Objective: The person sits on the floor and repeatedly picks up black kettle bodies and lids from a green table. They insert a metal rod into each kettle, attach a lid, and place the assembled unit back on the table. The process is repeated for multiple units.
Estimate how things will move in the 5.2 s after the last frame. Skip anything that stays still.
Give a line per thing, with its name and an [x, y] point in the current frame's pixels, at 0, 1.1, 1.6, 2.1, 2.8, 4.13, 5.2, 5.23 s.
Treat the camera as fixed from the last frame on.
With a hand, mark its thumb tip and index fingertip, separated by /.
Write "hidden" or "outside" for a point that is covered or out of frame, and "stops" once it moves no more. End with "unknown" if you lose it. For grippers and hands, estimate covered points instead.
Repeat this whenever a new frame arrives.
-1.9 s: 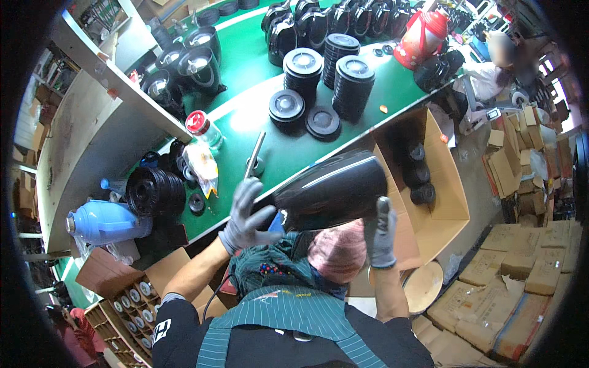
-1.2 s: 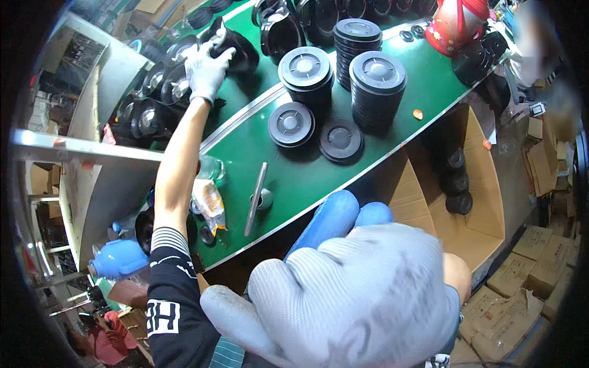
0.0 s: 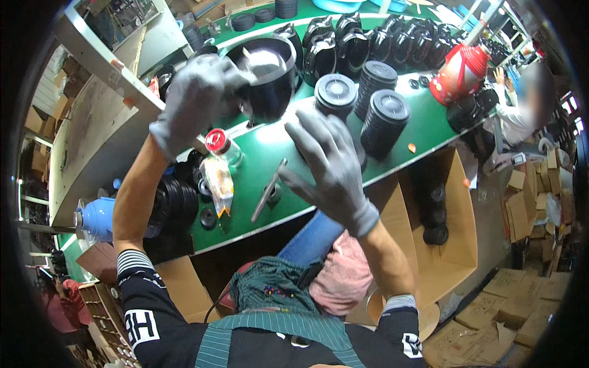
black kettle body: [262, 78] [269, 211] [259, 206] [267, 231] [292, 265] [278, 261] [349, 273] [349, 281]
round black lid: [350, 156] [350, 156] [342, 156] [315, 236] [340, 256] [340, 268] [381, 239] [369, 243]
left hand: [236, 95]/[246, 78] [249, 210]/[258, 199] [249, 215]/[256, 205] [246, 223]/[251, 213] [250, 238]/[257, 222] [253, 233]/[260, 219] [294, 271]/[313, 262] [291, 275]/[315, 269]
right hand: [285, 173]/[290, 128] [298, 251]/[293, 234] [327, 168]/[349, 149] [304, 277]/[315, 224] [346, 253]/[347, 216] [334, 273]/[356, 238] [380, 262]/[373, 246] [377, 264]/[373, 246]

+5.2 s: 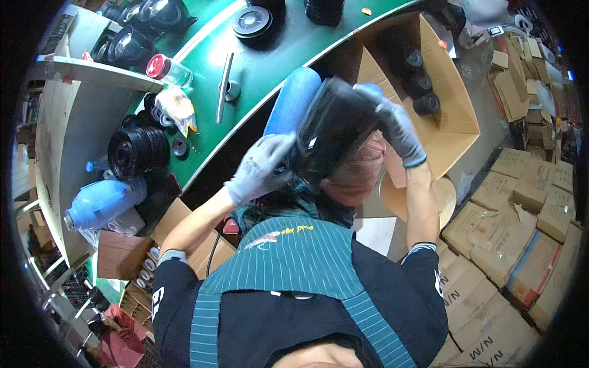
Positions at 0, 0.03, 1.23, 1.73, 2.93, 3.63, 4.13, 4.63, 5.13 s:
black kettle body: [331, 132] [334, 141] [315, 170] [315, 170] [303, 177] [297, 104] outside outside outside
black kettle body: [167, 14] [167, 14] [167, 14] [167, 14] [167, 14] [167, 14] [167, 14] [167, 14] [191, 21]
round black lid: [357, 90] [345, 98] [333, 151] [308, 157] [309, 150] [349, 71] hidden hidden hidden
metal T-handle wrench: [225, 88] [225, 88] [316, 140] [318, 149] [225, 84] stops
left hand: [275, 158]/[290, 137] [275, 165]/[296, 147] [345, 161]/[326, 101] [331, 92]/[342, 77] [229, 91]/[215, 79] [245, 156]/[229, 128] [206, 11]/outside outside [175, 43]/[175, 28]
right hand: [365, 114]/[351, 101] [361, 117]/[351, 101] [320, 102]/[308, 84] [339, 218]/[344, 214] [308, 185]/[321, 131] [367, 99]/[350, 80] [282, 63]/[260, 72] [295, 112]/[276, 116] [256, 65]/[251, 22]

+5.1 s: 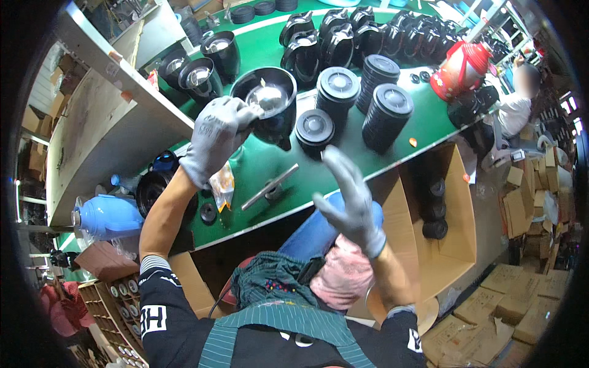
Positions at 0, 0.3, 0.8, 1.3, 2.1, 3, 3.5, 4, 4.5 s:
black kettle body: [267, 106] [280, 206] [260, 207] [239, 202] [270, 235] [286, 265] [297, 259] [299, 269] [315, 284]
round black lid: [314, 126] [314, 126] [314, 126] [316, 127] [315, 244] [332, 278] [351, 245] [345, 267] [364, 277]
left hand: [248, 130]/[254, 115] [249, 214]/[267, 196] [239, 207]/[238, 189] [238, 225]/[228, 203] [247, 228]/[256, 213] [270, 248]/[287, 225] [259, 235]/[265, 217] [265, 233]/[270, 216] [279, 249]/[287, 226]
right hand: [316, 198]/[327, 157] [305, 230]/[302, 211] [294, 227]/[299, 199] [295, 140]/[321, 119] [303, 289]/[307, 237] [310, 311]/[311, 282] [354, 227]/[338, 211] [330, 277]/[345, 237] [338, 292]/[347, 246]

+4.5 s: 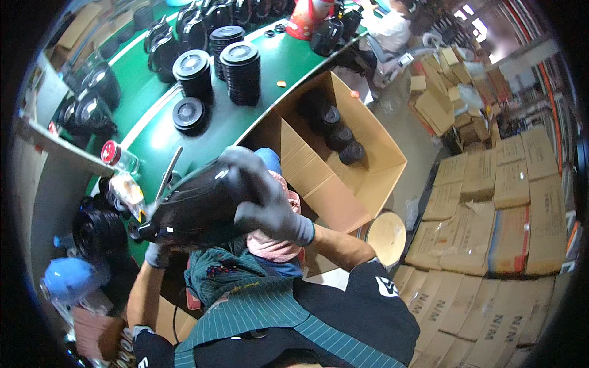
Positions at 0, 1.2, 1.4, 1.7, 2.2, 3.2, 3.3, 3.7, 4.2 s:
black kettle body: [201, 210] [174, 214] [190, 219] [241, 215] [264, 218] [259, 218] [259, 218] [259, 218] hidden
round black lid: [248, 189] [246, 191] [249, 206] [293, 197] [280, 201] [253, 211] [256, 211] [249, 213] [232, 210]
metal T-handle wrench: [168, 175] [168, 175] [168, 175] [168, 175] [168, 175] [246, 193] [246, 193] [245, 206] [242, 206]
left hand: [188, 216]/[185, 193] [182, 212]/[180, 191] [190, 215]/[191, 201] [220, 221]/[229, 199] [175, 186]/[161, 170] [237, 213]/[239, 184] [250, 227]/[244, 183] [238, 206]/[226, 177] [318, 182]/[320, 210]
right hand: [234, 214]/[220, 170] [253, 204]/[247, 177] [256, 222]/[252, 169] [282, 181]/[270, 179] [262, 216]/[267, 186] [259, 181]/[256, 161] [251, 175]/[241, 160] [265, 184]/[249, 178] [204, 278]/[222, 270]

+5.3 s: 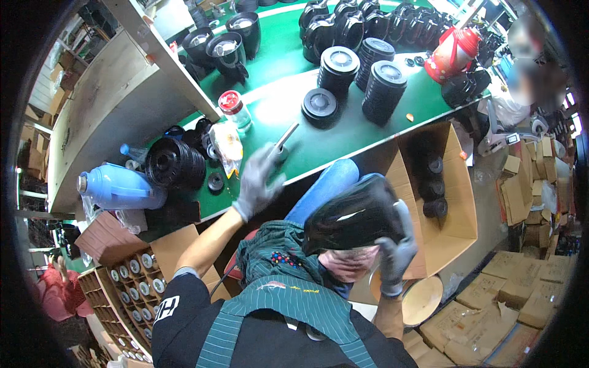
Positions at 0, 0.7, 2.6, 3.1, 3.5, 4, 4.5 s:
black kettle body: [352, 218] [288, 70] [295, 31] hidden hidden hidden hidden
black kettle body: [245, 34] [245, 34] [279, 179] [248, 176] [258, 181] [279, 186] [300, 197]
round black lid: [318, 102] [318, 102] [318, 102] [319, 102] [300, 127] [327, 173] [348, 197]
left hand: [286, 185]/[278, 155] [277, 96]/[268, 72] [258, 204]/[254, 179] [240, 192]/[243, 178] [253, 201]/[253, 184] [251, 191]/[257, 179] [259, 188]/[273, 175]
right hand: [370, 238]/[387, 208] [362, 168]/[334, 168] [307, 209]/[319, 183] [305, 116]/[327, 94] [296, 159]/[301, 118] [320, 214]/[327, 160] [356, 176]/[330, 190]

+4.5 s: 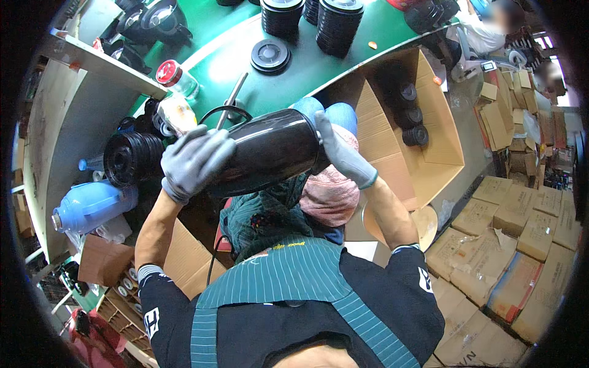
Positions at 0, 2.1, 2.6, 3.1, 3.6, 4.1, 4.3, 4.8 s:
black kettle body: [262, 152] [285, 160] [341, 169] [306, 201] [306, 201] [306, 201] [306, 201] hidden
round black lid: [316, 140] [343, 162] [373, 141] [318, 163] [299, 173] [309, 189] [312, 188] hidden
metal T-handle wrench: [231, 103] [231, 103] [231, 103] [295, 110] [329, 151] [323, 168] [330, 169] [325, 194]
left hand: [215, 155]/[225, 136] [236, 149]/[241, 131] [284, 183]/[300, 160] [283, 125]/[286, 99] [358, 217]/[364, 164] [325, 113]/[338, 130] [375, 140]/[371, 161] [377, 127]/[362, 154]
right hand: [319, 115]/[296, 135] [340, 190]/[348, 112] [365, 149]/[357, 129] [386, 134]/[355, 113] [324, 119]/[299, 111] [345, 231]/[341, 229] [297, 247]/[317, 235] [368, 179]/[314, 166]

